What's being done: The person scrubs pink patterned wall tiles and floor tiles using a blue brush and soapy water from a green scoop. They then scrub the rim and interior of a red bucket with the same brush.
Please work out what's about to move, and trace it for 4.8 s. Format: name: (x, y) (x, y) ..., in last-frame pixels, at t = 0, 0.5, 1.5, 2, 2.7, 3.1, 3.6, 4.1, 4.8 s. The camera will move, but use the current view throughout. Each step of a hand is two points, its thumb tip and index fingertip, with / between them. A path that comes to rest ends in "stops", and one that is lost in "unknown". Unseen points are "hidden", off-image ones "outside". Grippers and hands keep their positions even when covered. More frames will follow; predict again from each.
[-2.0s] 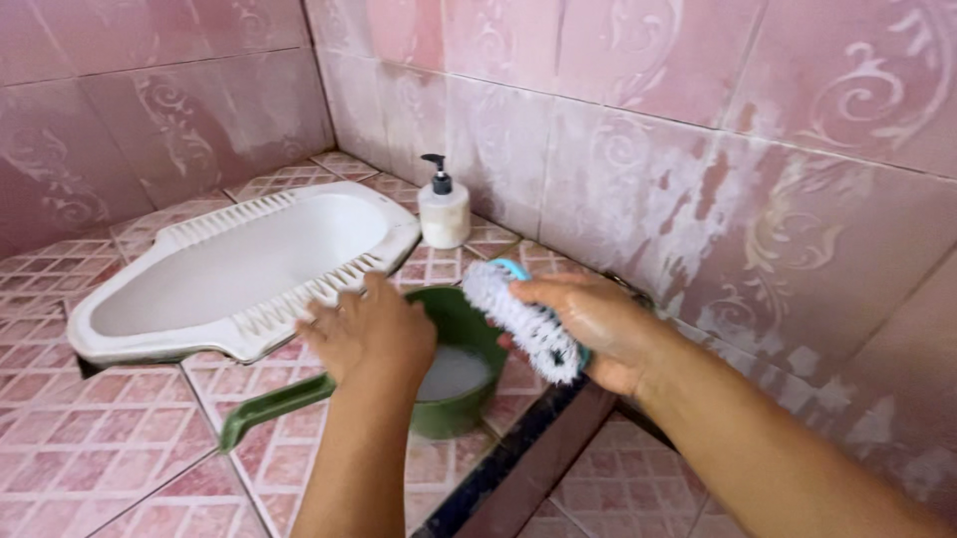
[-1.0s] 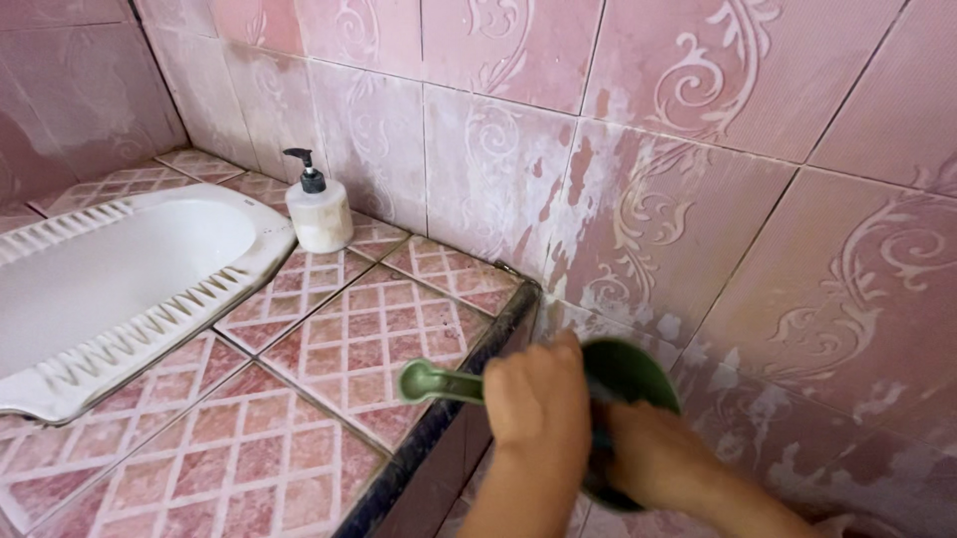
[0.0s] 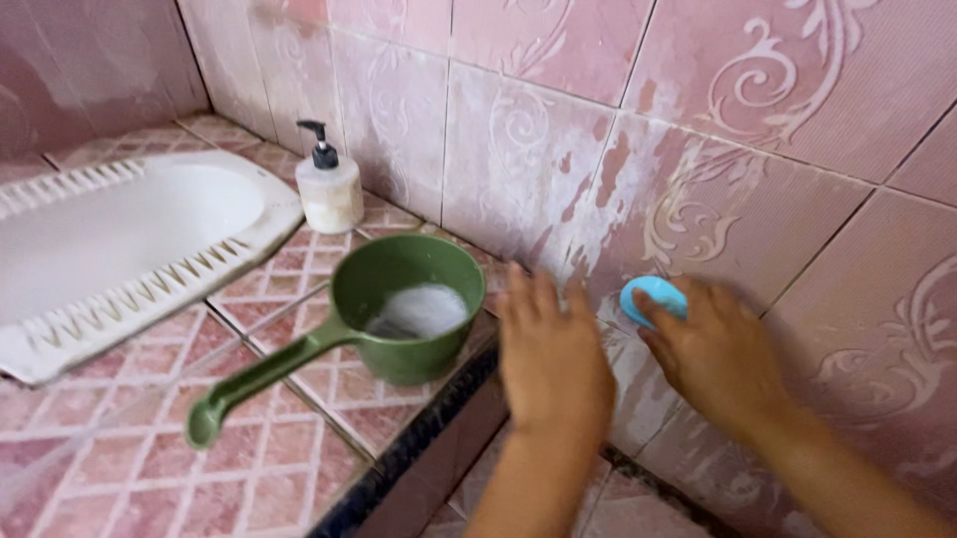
blue scrub brush with white bristles: (665, 306) (647, 295) (689, 459) (738, 457) (832, 422) (905, 426) outside outside outside
left hand: (589, 346)/(566, 269) (617, 380)/(590, 331) (710, 453)/(670, 392) (767, 480)/(728, 423) (885, 460)/(847, 404) (927, 451)/(888, 400) outside outside outside
right hand: (650, 341)/(644, 300) (655, 319)/(641, 299) (684, 458)/(663, 433) (753, 477)/(713, 444) (858, 444)/(841, 407) (927, 473)/(905, 425) outside outside outside

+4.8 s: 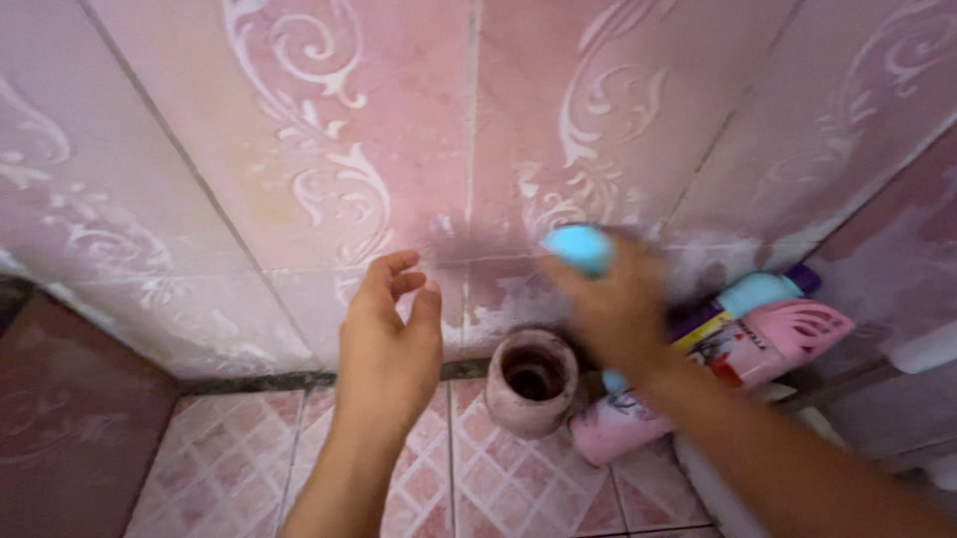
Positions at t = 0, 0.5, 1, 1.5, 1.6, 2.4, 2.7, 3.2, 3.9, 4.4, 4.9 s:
blue scrub brush with white bristles: (583, 251) (617, 241) (585, 227) (609, 230) (545, 212) (562, 274) (453, 227) (439, 326) (473, 204) (408, 258) (311, 318)
left hand: (427, 292)/(408, 259) (438, 264)/(420, 232) (397, 246)/(382, 212) (368, 246)/(354, 214) (381, 242)/(366, 211) (343, 255)/(329, 222) (371, 259)/(357, 226) (316, 280)/(305, 249) (300, 287)/(290, 251) (269, 267)/(254, 229) (201, 283)/(192, 244)
right hand: (571, 280)/(544, 254) (580, 251)/(590, 244) (551, 239)/(568, 232) (577, 244)/(581, 221) (524, 238)/(511, 214) (534, 293)/(522, 260) (445, 261)/(411, 235) (443, 339)/(402, 326) (448, 239)/(448, 220) (383, 289)/(400, 269) (307, 339)/(305, 312)

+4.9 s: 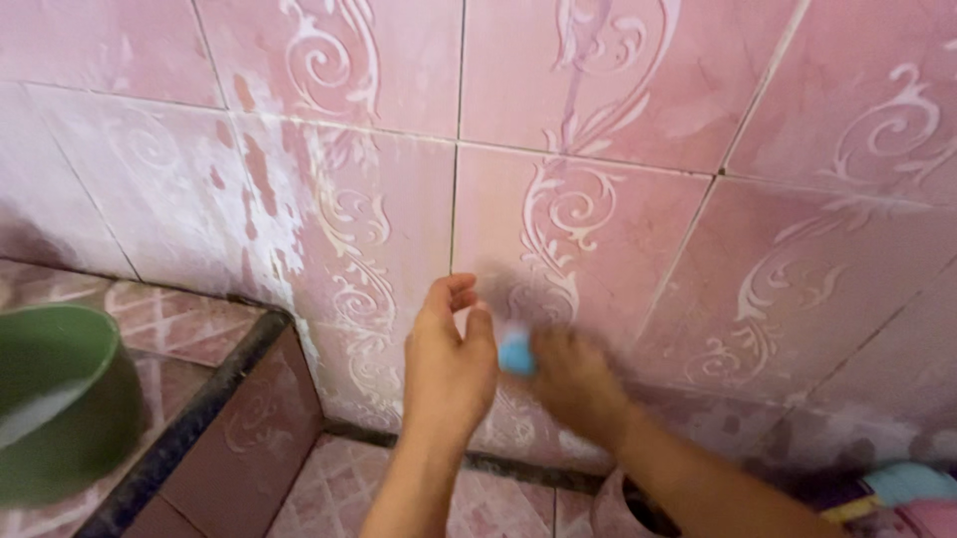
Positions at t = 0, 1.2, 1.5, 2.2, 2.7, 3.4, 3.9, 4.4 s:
blue scrub brush with white bristles: (519, 354) (617, 369) (835, 376) (525, 447) (59, 402) (389, 372) (671, 492) (729, 382)
green plastic water scoop: (63, 400) (63, 400) (63, 400) (63, 400) (63, 400) (294, 397) (633, 478) (681, 470)
left hand: (480, 310)/(469, 279) (633, 366)/(620, 334) (615, 355)/(601, 321) (421, 412)/(411, 375) outside (306, 357)/(319, 346) (585, 431)/(588, 423) (616, 426)/(575, 379)
right hand: (511, 372)/(516, 348) (614, 389)/(616, 389) (790, 376)/(811, 354) (528, 373)/(479, 417) outside/(52, 354) (412, 391)/(426, 375) (674, 471)/(661, 486) (742, 361)/(725, 358)

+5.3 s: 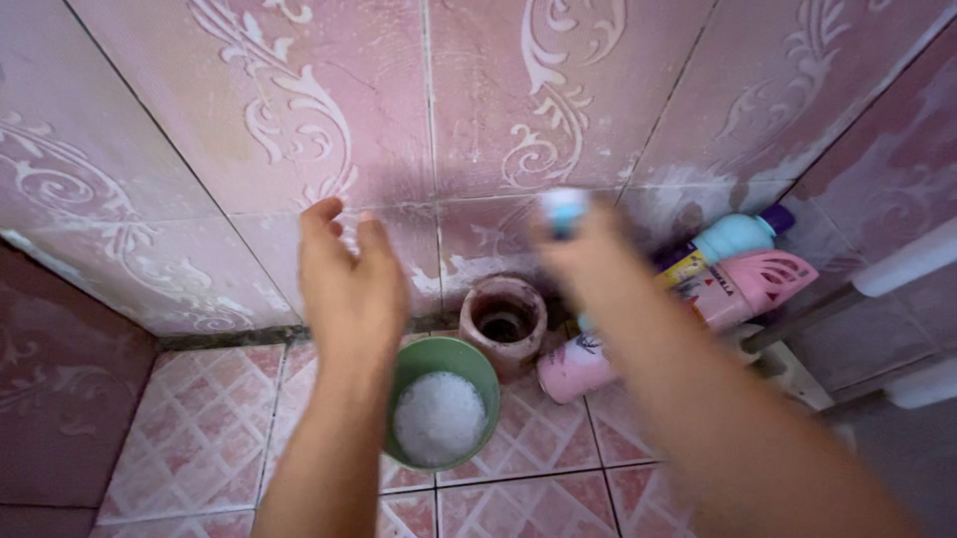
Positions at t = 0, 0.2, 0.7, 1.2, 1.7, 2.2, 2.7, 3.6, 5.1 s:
blue scrub brush with white bristles: (564, 214) (520, 226) (463, 239) (470, 254) (569, 214) (632, 210) (668, 214) (316, 295) (224, 295)
left hand: (368, 219)/(333, 203) (386, 212)/(349, 198) (363, 207)/(330, 194) (401, 207)/(374, 192) (503, 187)/(475, 171) (564, 169)/(533, 154) (436, 209)/(419, 199) (125, 295)/(142, 287) outside
right hand: (580, 202)/(557, 202) (570, 197)/(549, 199) (542, 211)/(521, 210) (509, 220)/(490, 228) (591, 196)/(598, 210) (664, 192)/(647, 203) (707, 187)/(681, 195) (448, 243)/(427, 246) (234, 284)/(218, 283)

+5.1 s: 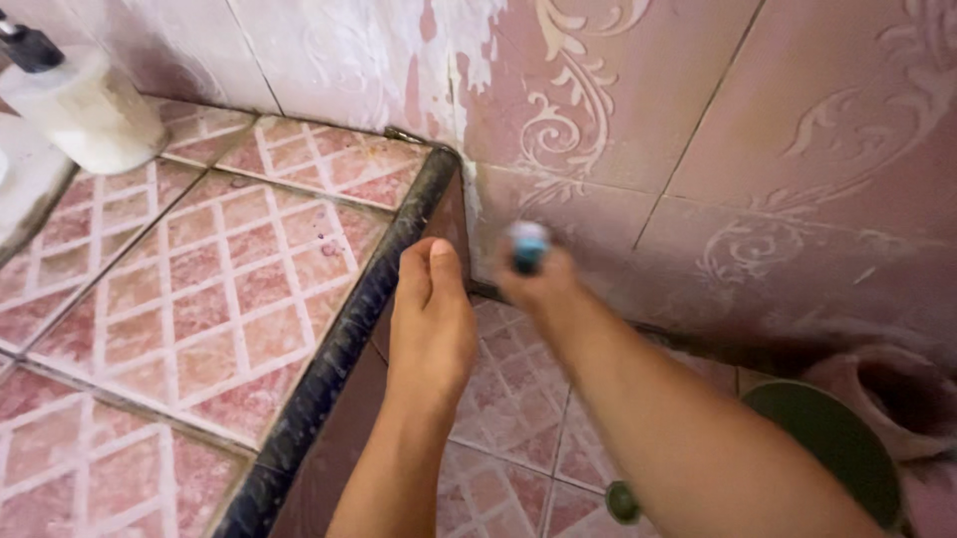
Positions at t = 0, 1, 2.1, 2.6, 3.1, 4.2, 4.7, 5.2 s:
blue scrub brush with white bristles: (528, 250) (740, 449) (473, 506) outside hidden outside outside outside
green plastic water scoop: (822, 448) (841, 483) outside hidden hidden hidden hidden hidden
left hand: (440, 248)/(444, 246) (738, 454)/(709, 446) outside outside unknown
right hand: (539, 242)/(528, 237) (776, 470)/(745, 413) outside/(493, 479) outside unknown

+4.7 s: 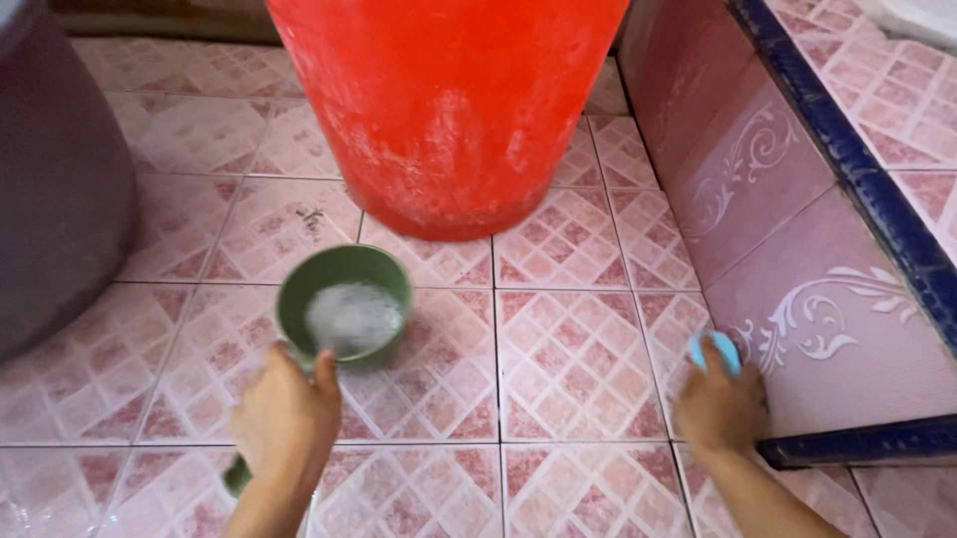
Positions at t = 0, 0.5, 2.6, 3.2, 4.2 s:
blue scrub brush with white bristles: (715, 359) (680, 336) (444, 355) (475, 370) (656, 340)
green plastic water scoop: (342, 309) (330, 327) stops
left hand: (333, 356)/(272, 334) (472, 345)/(464, 321) (509, 320)/(504, 309) (493, 361)/(486, 350) (459, 368)/(452, 357)
right hand: (594, 383)/(588, 365) (637, 365)/(633, 342) (477, 380)/(488, 352) (494, 402)/(505, 389) (639, 364)/(659, 342)

